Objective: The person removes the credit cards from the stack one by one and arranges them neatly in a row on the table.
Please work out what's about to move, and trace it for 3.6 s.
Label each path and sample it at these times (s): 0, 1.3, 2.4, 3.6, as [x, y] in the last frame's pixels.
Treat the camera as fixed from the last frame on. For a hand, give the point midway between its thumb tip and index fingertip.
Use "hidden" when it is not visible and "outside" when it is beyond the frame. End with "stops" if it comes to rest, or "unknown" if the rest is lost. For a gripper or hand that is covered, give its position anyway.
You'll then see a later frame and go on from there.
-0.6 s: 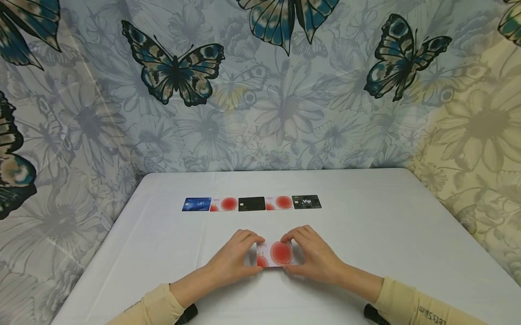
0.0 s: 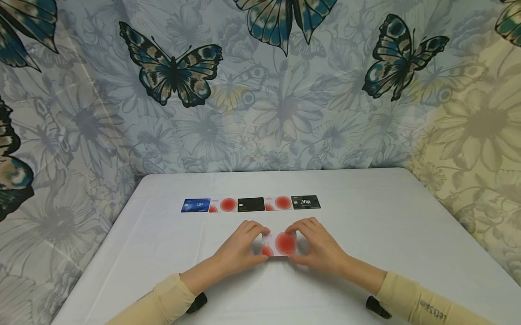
white card with red circles: [279, 244] [312, 220] [330, 208] [334, 201]
left hand: [276, 246] [310, 222] [331, 209] [332, 203]
right hand: [295, 246] [328, 222] [347, 208] [350, 203]

